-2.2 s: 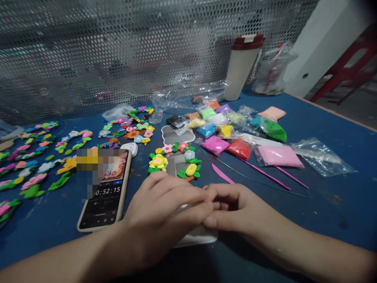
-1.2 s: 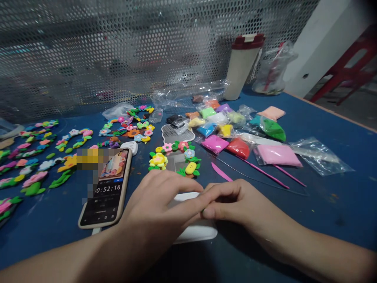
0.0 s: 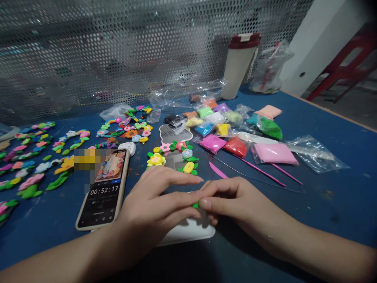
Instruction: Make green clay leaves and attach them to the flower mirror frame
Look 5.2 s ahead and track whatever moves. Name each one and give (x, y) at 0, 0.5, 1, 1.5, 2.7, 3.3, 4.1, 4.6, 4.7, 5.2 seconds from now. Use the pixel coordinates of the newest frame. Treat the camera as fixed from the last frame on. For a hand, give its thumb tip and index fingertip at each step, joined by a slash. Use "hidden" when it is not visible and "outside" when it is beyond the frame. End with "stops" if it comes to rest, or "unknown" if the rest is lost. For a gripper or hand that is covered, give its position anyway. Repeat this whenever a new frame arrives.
green clay leaf: (196, 205) (197, 206) (197, 203) (198, 201) (189, 214) stops
pink plastic sculpting knife: (219, 171) (219, 171) (219, 171) (219, 171) (219, 171) (219, 171) (213, 171) (211, 175) (194, 191) (189, 202)
left hand: (199, 205)/(204, 199) (190, 203)/(205, 199) (195, 204)/(203, 197) (189, 199)/(201, 195) (169, 196)/(172, 202) (166, 199)/(171, 204) (173, 268)/(196, 249) (164, 246)/(186, 217) (164, 244)/(187, 218) (166, 238)/(186, 212)
right hand: (196, 202)/(198, 215) (196, 207)/(198, 217) (196, 204)/(196, 209) (196, 203)/(196, 205) (195, 209)/(183, 206) (202, 192)/(200, 192) (220, 173)/(226, 177) (214, 180)/(220, 187) (206, 195)/(211, 207) (202, 202)/(202, 212)

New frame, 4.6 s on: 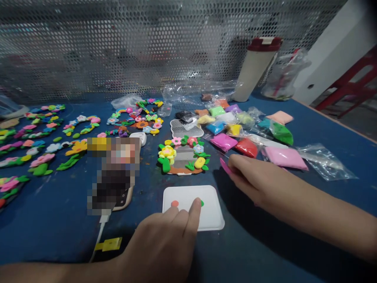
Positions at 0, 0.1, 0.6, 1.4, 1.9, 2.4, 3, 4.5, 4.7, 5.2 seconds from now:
pink plastic sculpting knife: (227, 169) (213, 182) (208, 192) (204, 202) (204, 202) (203, 203) (202, 202) (204, 168) (199, 173) (197, 171)
left hand: (179, 231)/(199, 208) (179, 229)/(200, 208) (180, 224)/(200, 203) (194, 231)/(198, 238) (194, 229)/(198, 228) (186, 227)/(199, 208) (187, 231)/(197, 211) (194, 240)/(207, 229) (193, 237)/(207, 221) (189, 233)/(205, 214)
right hand: (227, 175)/(232, 183) (221, 188)/(224, 200) (216, 194)/(215, 204) (211, 208)/(218, 224) (210, 207)/(215, 221) (212, 207)/(211, 219) (209, 205)/(204, 217) (199, 180)/(205, 188) (193, 179)/(200, 187) (190, 177)/(196, 190)

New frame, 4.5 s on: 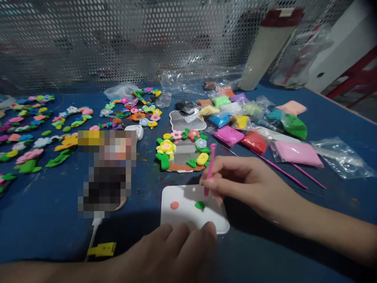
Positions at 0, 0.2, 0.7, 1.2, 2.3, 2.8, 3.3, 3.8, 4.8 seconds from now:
pink plastic sculpting knife: (210, 170) (202, 174) (200, 172) (191, 178) (197, 173) (199, 177) (200, 178) (208, 175) (215, 187)
left hand: (196, 247)/(211, 234) (194, 245)/(210, 226) (190, 241)/(209, 219) (193, 240)/(207, 219) (192, 241)/(208, 217) (192, 239)/(207, 218) (191, 239)/(205, 219) (190, 240)/(205, 219) (195, 240)/(205, 225)
right hand: (203, 182)/(210, 192) (195, 180)/(203, 191) (192, 178)/(199, 193) (183, 191)/(195, 198) (188, 184)/(198, 195) (189, 192)/(200, 199) (189, 197)/(201, 203) (196, 185)/(205, 196) (200, 198)/(207, 209)

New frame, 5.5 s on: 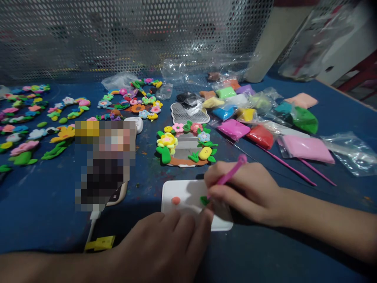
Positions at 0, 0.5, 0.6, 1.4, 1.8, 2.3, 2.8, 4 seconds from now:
pink plastic sculpting knife: (227, 177) (241, 163) (242, 167) (288, 202) (295, 199) (262, 199) (253, 195) (247, 194)
left hand: (195, 239)/(210, 217) (198, 242)/(216, 224) (200, 243)/(214, 226) (198, 197)/(199, 212) (201, 205)/(207, 193) (198, 196)/(205, 198) (199, 199)/(200, 194) (198, 199)/(201, 198)
right hand: (207, 186)/(215, 201) (217, 171)/(209, 179) (219, 172)/(208, 177) (250, 204)/(233, 205) (254, 198)/(241, 206) (235, 198)/(225, 204) (232, 192)/(219, 205) (229, 196)/(225, 211)

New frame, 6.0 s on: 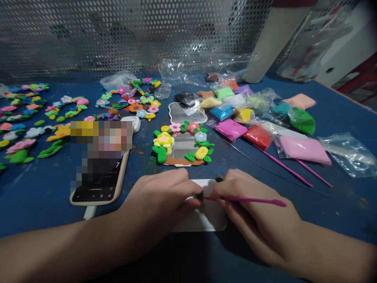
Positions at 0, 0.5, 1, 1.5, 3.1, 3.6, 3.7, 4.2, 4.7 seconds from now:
green clay leaf: (200, 196) (200, 196) (200, 196) (199, 198) hidden (198, 160) (198, 160) (201, 160) (201, 160)
pink plastic sculpting knife: (244, 200) (243, 206) (262, 203) (249, 195) (275, 219) stops
left hand: (192, 197)/(196, 200) (194, 196)/(199, 199) (192, 199)/(200, 193) (198, 198)/(196, 196) unknown
right hand: (224, 202)/(210, 205) (228, 207)/(216, 214) (265, 194)/(230, 182) (263, 193)/(234, 186) (221, 189)/(205, 189) (213, 172)/(210, 181) (212, 171)/(209, 180) (209, 165)/(219, 175) (215, 162)/(226, 172)

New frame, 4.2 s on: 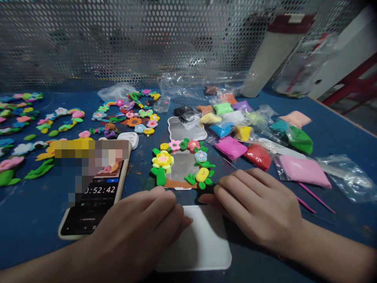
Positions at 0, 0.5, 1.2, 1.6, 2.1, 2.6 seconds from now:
left hand: (184, 219)/(174, 226) (192, 194)/(186, 202) (208, 184)/(193, 190) (207, 185)/(192, 188) stops
right hand: (212, 195)/(222, 204) (218, 191)/(229, 199) (222, 192)/(230, 202) (220, 192)/(229, 202) stops

